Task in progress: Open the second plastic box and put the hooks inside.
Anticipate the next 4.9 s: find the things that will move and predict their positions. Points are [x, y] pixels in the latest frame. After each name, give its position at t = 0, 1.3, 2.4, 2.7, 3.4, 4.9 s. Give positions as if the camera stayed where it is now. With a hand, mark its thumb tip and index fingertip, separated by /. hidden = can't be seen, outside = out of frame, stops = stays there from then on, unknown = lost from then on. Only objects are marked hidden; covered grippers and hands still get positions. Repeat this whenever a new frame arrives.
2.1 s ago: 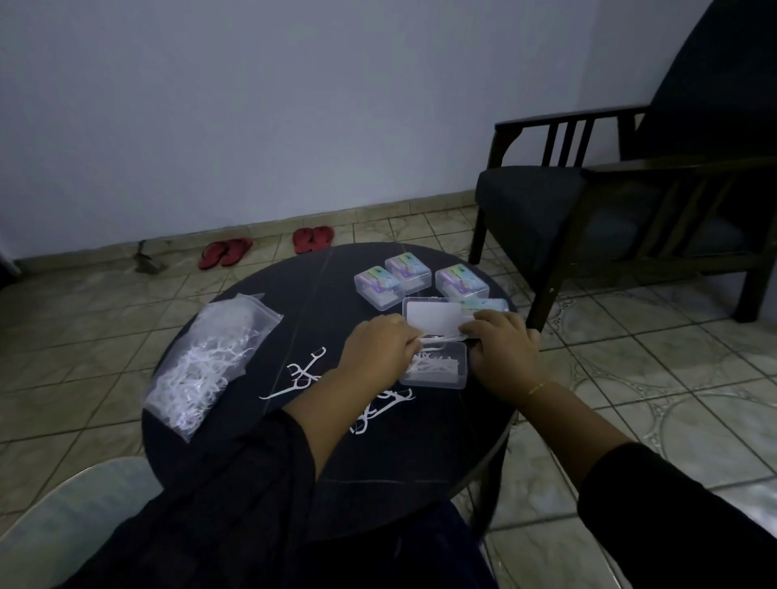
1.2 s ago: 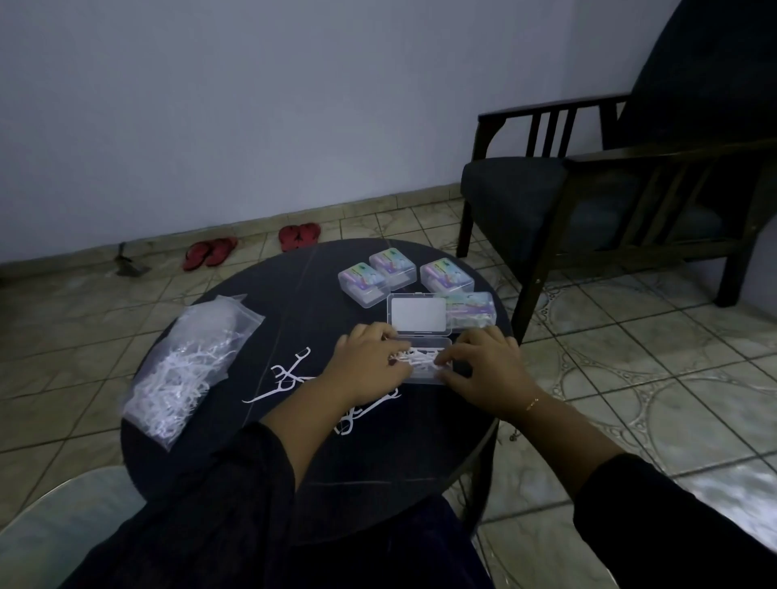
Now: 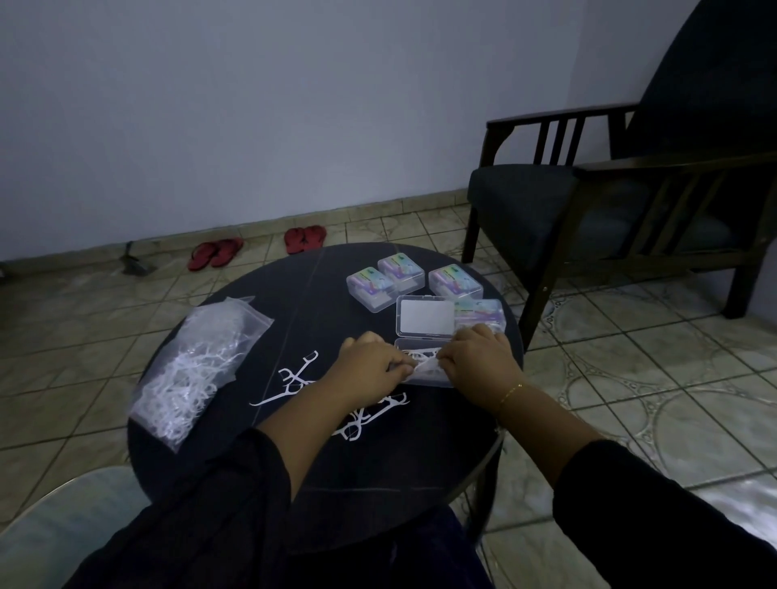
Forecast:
small bunch of white floss picks: [289, 380] [316, 385] [332, 406] [330, 400] [342, 390] [416, 355]
small bunch of white floss picks: [368, 417] [348, 414] [363, 408] [365, 409] [410, 331] [429, 361]
left hand: [411, 361]/[421, 356] [306, 391]/[307, 354] [323, 414]/[333, 396] [325, 414]/[318, 405] [319, 391]/[312, 390] [410, 345]/[414, 331]
right hand: [437, 351]/[433, 348] [353, 421]/[364, 378] [376, 419]/[393, 418] [382, 410]/[395, 394] [418, 331]/[431, 335] [436, 352]/[436, 345]

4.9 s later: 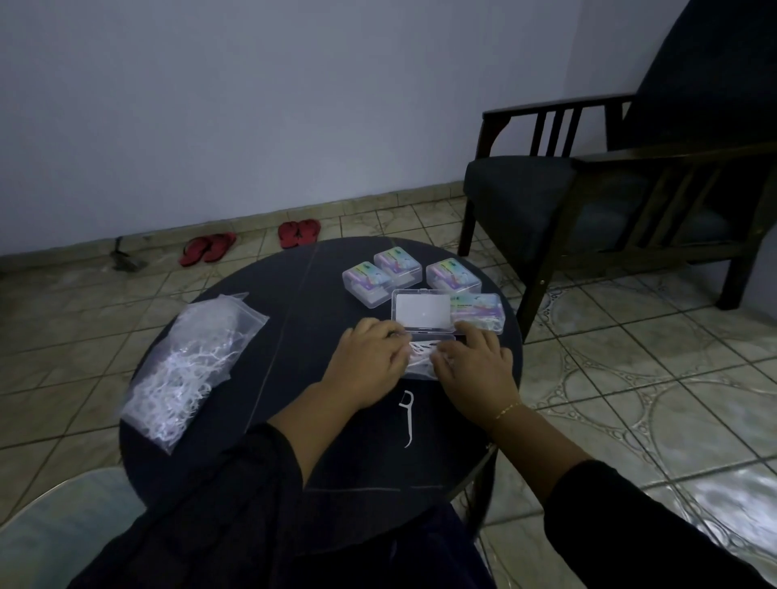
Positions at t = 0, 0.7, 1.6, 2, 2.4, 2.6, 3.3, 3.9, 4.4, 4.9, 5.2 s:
single white floss pick: [408, 417] [408, 417] [390, 411] [392, 407] [407, 348] hidden hidden hidden hidden hidden hidden
left hand: [408, 341]/[412, 327] [406, 339]/[403, 345] [338, 398]/[340, 378] [323, 389]/[326, 372] [316, 400]/[320, 388] [313, 396]/[319, 393] [293, 388]/[295, 388] [311, 367]/[310, 371] [390, 334]/[392, 336] [415, 330]/[416, 329] [400, 339]/[408, 332]
right hand: [435, 349]/[435, 341] [441, 343]/[440, 333] [397, 397]/[403, 388] [394, 408]/[409, 402] [415, 326]/[423, 326] [396, 337]/[406, 326] [343, 380]/[350, 373] [402, 334]/[412, 331] [454, 345]/[460, 323] [462, 351]/[472, 327] [447, 349]/[454, 321]

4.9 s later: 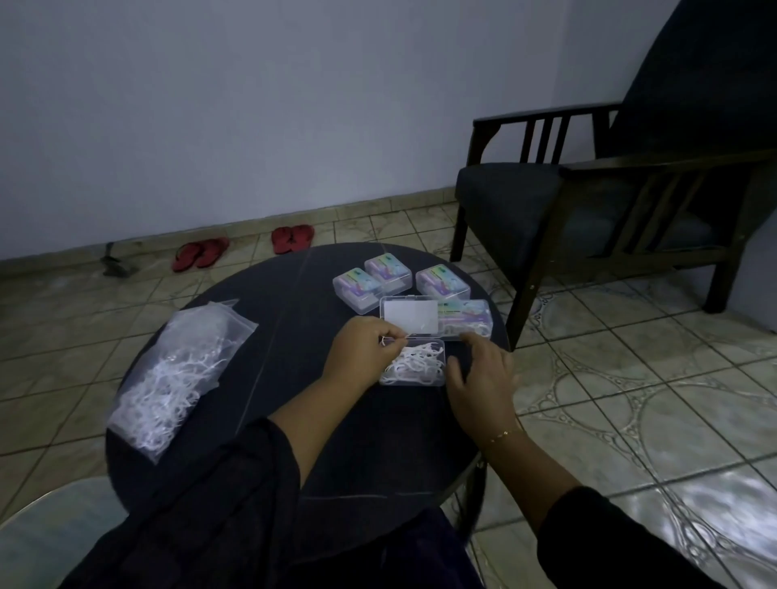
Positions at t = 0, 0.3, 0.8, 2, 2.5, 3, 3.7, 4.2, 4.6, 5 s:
clear zip bag of floss picks: [180, 378] [180, 378] [180, 378] [180, 378] [180, 378] [189, 353] [218, 376] [267, 374] [278, 373] [286, 376]
left hand: [403, 337]/[404, 335] [388, 345]/[397, 339] [379, 354]/[396, 328] [382, 350]/[390, 345] [348, 352]/[353, 336] [206, 380]/[108, 336] [199, 427]/[155, 337] [213, 409]/[217, 325] [204, 408]/[240, 291] [191, 401]/[262, 295]
right hand: [449, 357]/[460, 333] [435, 355]/[442, 328] [423, 361]/[430, 346] [430, 360]/[433, 356] [391, 355]/[394, 334] [223, 343]/[242, 300] [227, 319]/[229, 331] [329, 354]/[310, 358] [327, 402]/[341, 389] [341, 408]/[338, 393]

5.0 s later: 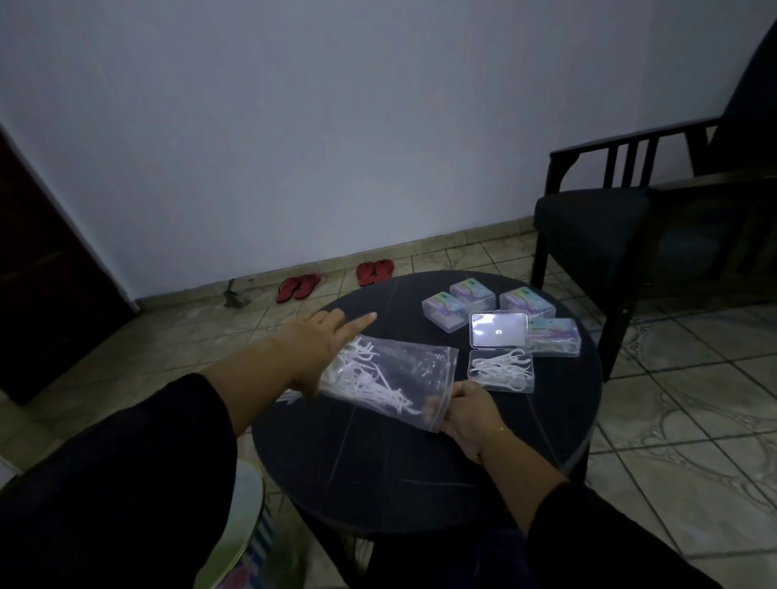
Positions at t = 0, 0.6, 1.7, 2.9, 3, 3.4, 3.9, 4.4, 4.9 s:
clear zip bag of floss picks: [388, 379] [394, 358] [379, 347] [376, 342] [375, 341] [362, 340] [342, 381] [346, 377] [330, 389]
pile of white floss picks: hidden hidden hidden [405, 379] [403, 381] [455, 396] [426, 400] [433, 393] [433, 393]
left hand: [320, 392]/[375, 308] [344, 372]/[371, 309] [347, 327]/[347, 303] [345, 318]/[347, 296] [343, 317]/[345, 296] [329, 324]/[328, 297] [305, 401]/[311, 356] [367, 389]/[369, 344] [441, 420]/[432, 394]
right hand: [437, 410]/[433, 396] [435, 382]/[425, 383] [414, 394]/[412, 392] [390, 401]/[414, 359] [395, 389]/[408, 372] [390, 388]/[404, 357] [428, 376]/[441, 364] [486, 397]/[497, 382] [467, 418]/[481, 406]

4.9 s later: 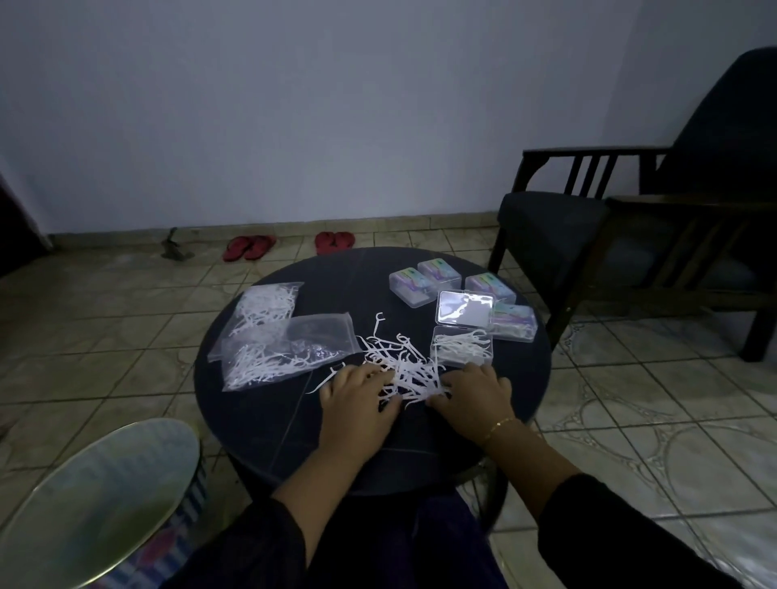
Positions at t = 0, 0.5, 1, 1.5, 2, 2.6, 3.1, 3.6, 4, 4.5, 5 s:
left hand: [402, 389]/[395, 364] [398, 387]/[392, 360] [398, 376]/[394, 352] [442, 328]/[429, 311] [445, 334]/[453, 317] [477, 348]/[463, 346] [471, 341]/[461, 330] [456, 338]/[451, 313] [427, 389]/[429, 354] [419, 373]/[423, 368] [426, 353]/[423, 353]
right hand: [428, 390]/[441, 380] [441, 362]/[441, 372] [469, 329]/[469, 348] [479, 326]/[479, 332] [472, 329]/[469, 318] [488, 315]/[486, 309] [500, 307]/[499, 304] [477, 333]/[474, 329] [445, 418]/[459, 391] [467, 385]/[473, 378] [469, 372]/[481, 375]

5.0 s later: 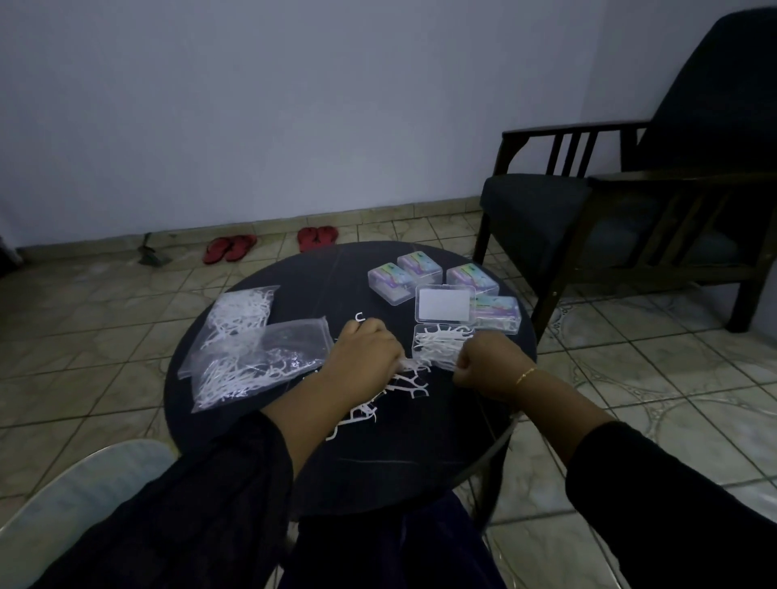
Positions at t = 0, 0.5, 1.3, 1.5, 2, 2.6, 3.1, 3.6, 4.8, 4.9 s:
left hand: [406, 355]/[403, 355] [416, 315]/[416, 313] [414, 331]/[403, 308] [419, 341]/[412, 316] [438, 338]/[446, 308] [415, 343]/[411, 314] [358, 420]/[351, 368] [351, 395]/[353, 384] [451, 324]/[450, 312] [447, 323]/[444, 307]
right hand: [451, 371]/[465, 373] [452, 311]/[458, 298] [460, 346]/[473, 333] [459, 342]/[466, 338] [452, 336]/[454, 311] [435, 349]/[438, 326] [388, 387]/[408, 361] [410, 386]/[423, 377] [467, 319]/[467, 328] [469, 328]/[464, 336]

